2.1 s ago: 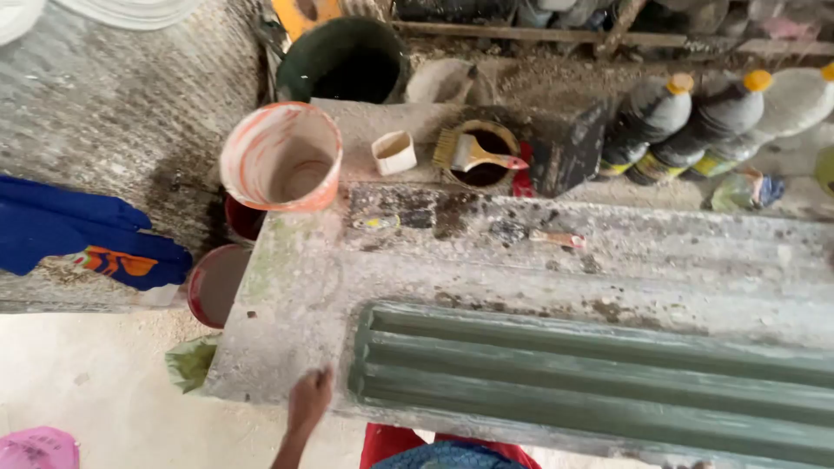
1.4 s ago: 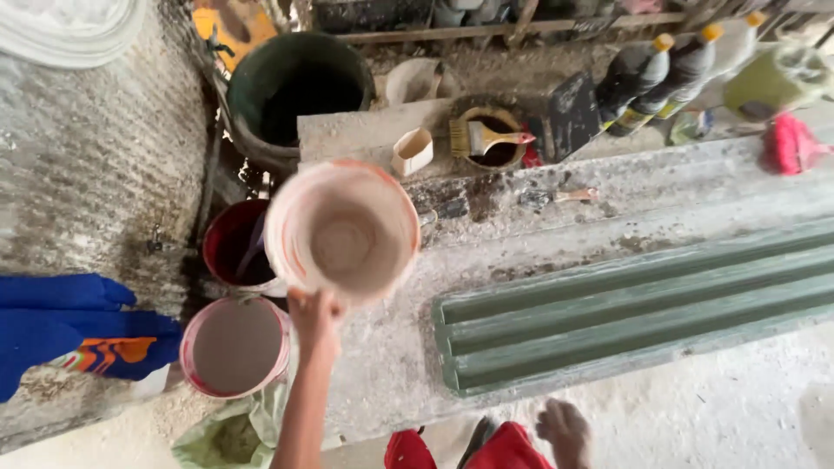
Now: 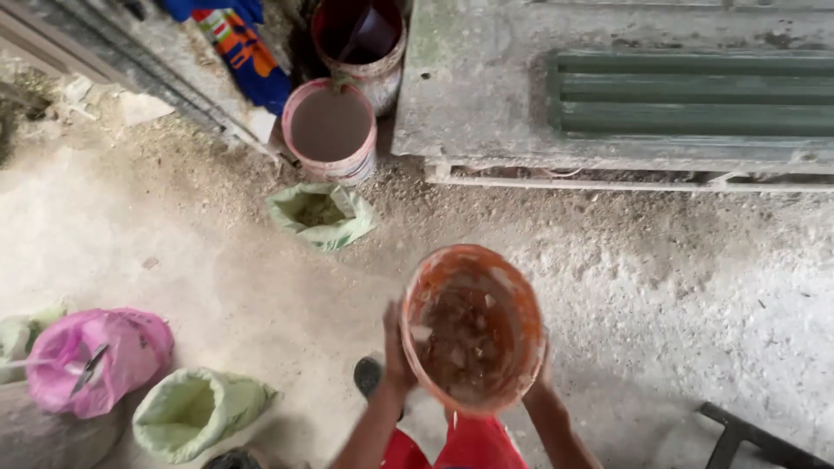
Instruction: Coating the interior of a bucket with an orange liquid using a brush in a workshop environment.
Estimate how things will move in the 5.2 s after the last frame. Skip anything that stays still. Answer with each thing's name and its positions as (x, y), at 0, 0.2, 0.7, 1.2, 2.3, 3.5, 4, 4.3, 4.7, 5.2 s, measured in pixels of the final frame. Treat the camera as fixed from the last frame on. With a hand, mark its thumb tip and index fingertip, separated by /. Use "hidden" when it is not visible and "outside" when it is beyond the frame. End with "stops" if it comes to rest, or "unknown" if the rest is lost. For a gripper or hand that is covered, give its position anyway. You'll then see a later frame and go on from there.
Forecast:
orange plastic bucket: (472, 330) (460, 338) (446, 337) (397, 396) (319, 227) (514, 5) outside outside stops
metal tap handle: outside outside outside outside outside outside outside (316, 18) (290, 14) (290, 14)
left hand: (423, 302)/(436, 275) (312, 306)/(333, 283) (268, 385)/(289, 327) (256, 393)/(274, 360) (273, 203)/(274, 220) outside outside outside (329, 53)/(333, 27) (285, 189)/(270, 189)
right hand: (546, 317)/(536, 317) (578, 364)/(554, 339) (574, 368)/(568, 383) (479, 365)/(438, 339) (345, 193)/(334, 228) (488, 46)/(497, 55) unknown

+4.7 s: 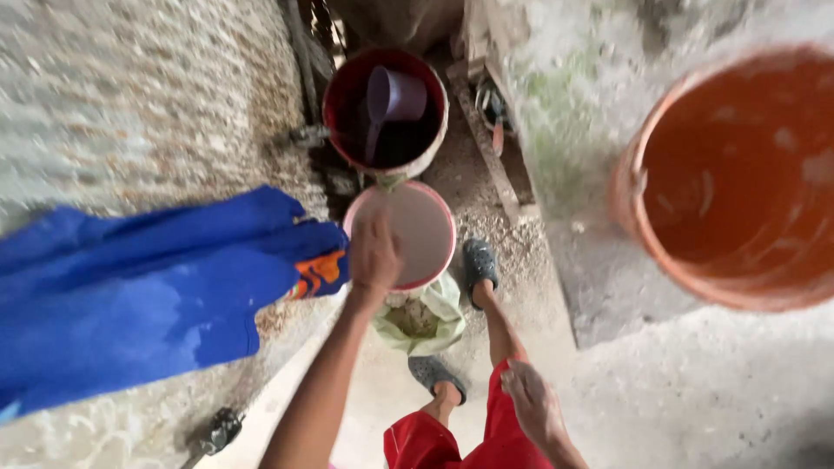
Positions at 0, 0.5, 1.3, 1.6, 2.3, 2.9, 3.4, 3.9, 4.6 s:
orange plastic bucket: (736, 180) (736, 180) (736, 180) (736, 180) (736, 180) (736, 180) (736, 180) (782, 191) (791, 205)
pale green plastic bag of plaster scraps: (418, 319) (421, 335) (431, 345) (413, 361) (440, 336) (425, 304) stops
left hand: (393, 237)/(385, 205) (376, 341)/(357, 341) (399, 373)/(396, 377) (366, 386)/(363, 393) (397, 344)/(395, 349) (441, 417)/(456, 401) (410, 366)/(415, 348) (648, 253)/(616, 236) (624, 296)/(570, 261)
right hand: (509, 377)/(508, 369) (454, 328)/(465, 322) (474, 362)/(474, 364) (452, 362)/(446, 357) (474, 328)/(481, 320) (443, 462)/(439, 419) (639, 311)/(719, 291) (699, 281)/(730, 241) outside

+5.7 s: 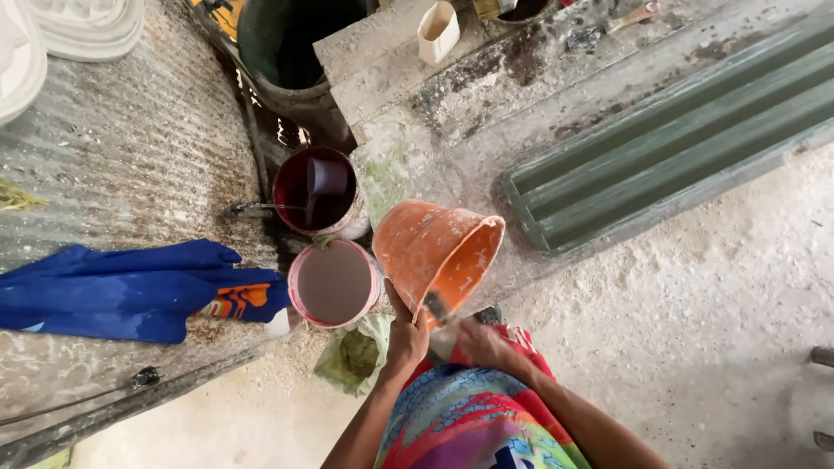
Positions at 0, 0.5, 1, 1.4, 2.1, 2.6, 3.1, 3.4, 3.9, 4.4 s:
orange plastic bucket: (438, 259) (416, 275) (417, 285) (418, 281) (414, 273) (427, 273) (436, 263) (438, 263) (433, 266) (418, 285)
metal scraper with yellow-marked handle: (443, 315) (457, 285) (445, 304) (427, 324) (457, 291) (446, 294) (460, 258) (458, 254) (410, 306) hidden
left hand: (421, 310)/(386, 282) (405, 320)/(370, 299) (408, 327)/(372, 304) (407, 327)/(371, 306) (404, 320)/(370, 306) (420, 312)/(386, 271) (423, 311)/(393, 266) (421, 314)/(391, 268) (411, 313)/(379, 274) (404, 330)/(375, 283)
right hand: (463, 329)/(460, 327) (457, 323)/(462, 310) (448, 329)/(457, 334) (449, 335)/(451, 345) (469, 332)/(471, 325) (459, 308)/(459, 296) (469, 285)/(465, 257) (465, 282)/(466, 260) (428, 310)/(416, 299) (446, 299)/(439, 291)

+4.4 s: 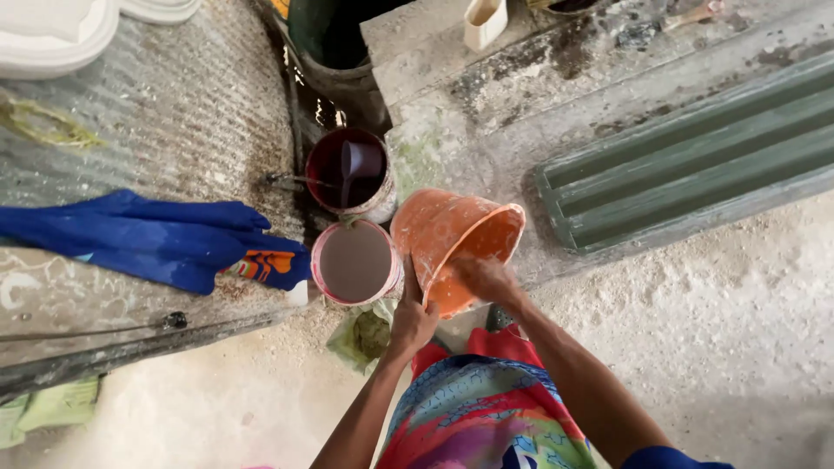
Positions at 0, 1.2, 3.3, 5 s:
orange plastic bucket: (456, 249) (447, 266) (460, 262) (456, 263)
metal scraper with yellow-marked handle: hidden (487, 262) (489, 301) (488, 311)
left hand: (433, 299)/(409, 250) (465, 332)/(452, 331) (481, 314)/(429, 296) (485, 320)/(433, 316)
right hand: (472, 280)/(466, 272) (518, 289)/(503, 270) (522, 307)/(499, 299) (517, 323)/(503, 312)

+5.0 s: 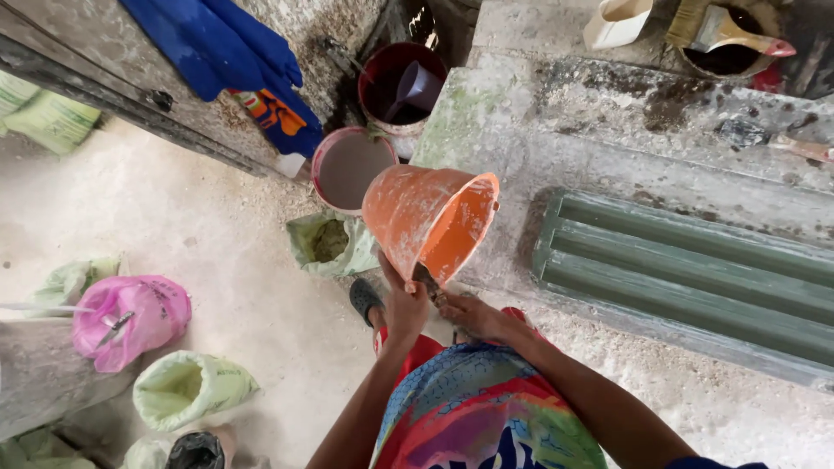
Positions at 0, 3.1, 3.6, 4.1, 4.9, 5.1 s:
orange plastic bucket: (430, 224) (426, 227) (399, 200) (384, 222) (417, 220) (419, 215)
metal scraper with yellow-marked handle: (431, 285) (482, 249) (443, 256) (493, 231) (451, 244) (456, 229)
left hand: (420, 287)/(379, 254) (420, 289)/(393, 271) (400, 265)/(389, 262) (396, 280)/(383, 270) (405, 274)/(368, 235) (412, 267)/(374, 224)
right hand: (447, 311)/(443, 294) (491, 268)/(469, 250) (456, 283)/(463, 266) (479, 260)/(489, 251) (468, 274)/(459, 260) (453, 263)/(456, 249)

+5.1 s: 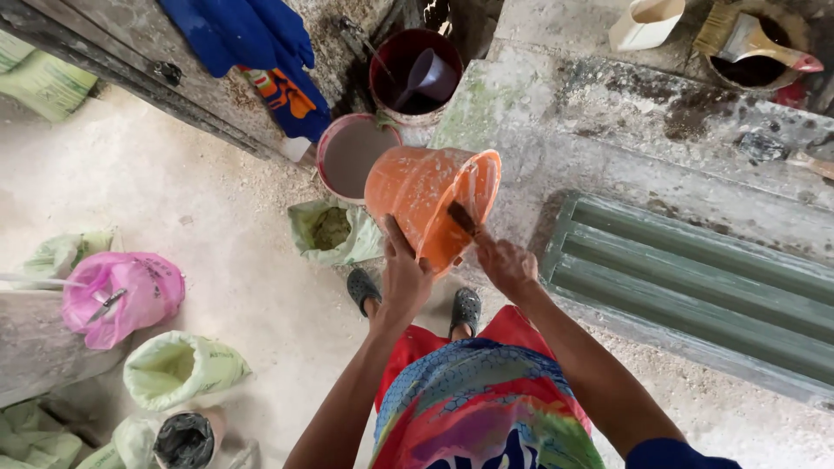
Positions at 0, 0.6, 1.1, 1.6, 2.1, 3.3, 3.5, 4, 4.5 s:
orange plastic bucket: (433, 206) (446, 189) (450, 195) (454, 194) (460, 193) (447, 208) (452, 204) (443, 208) (447, 213)
metal scraper with yellow-marked handle: (467, 223) (438, 248) (450, 245) (479, 216) (445, 243) hidden hidden (420, 235) (422, 228)
left hand: (423, 259)/(385, 213) (431, 247)/(397, 224) (428, 252)/(396, 214) (440, 248)/(401, 215) (435, 253)/(408, 204) (417, 261)/(381, 221) (419, 259)/(391, 218) (418, 267)/(384, 231) (399, 254)/(375, 212)
right hand: (461, 257)/(465, 243) (449, 276)/(449, 270) (490, 251)/(466, 242) (484, 247)/(483, 234) (461, 261)/(455, 239) (449, 222)/(445, 203) (421, 243)/(417, 237) (446, 252)/(433, 235) (445, 245)/(429, 225)

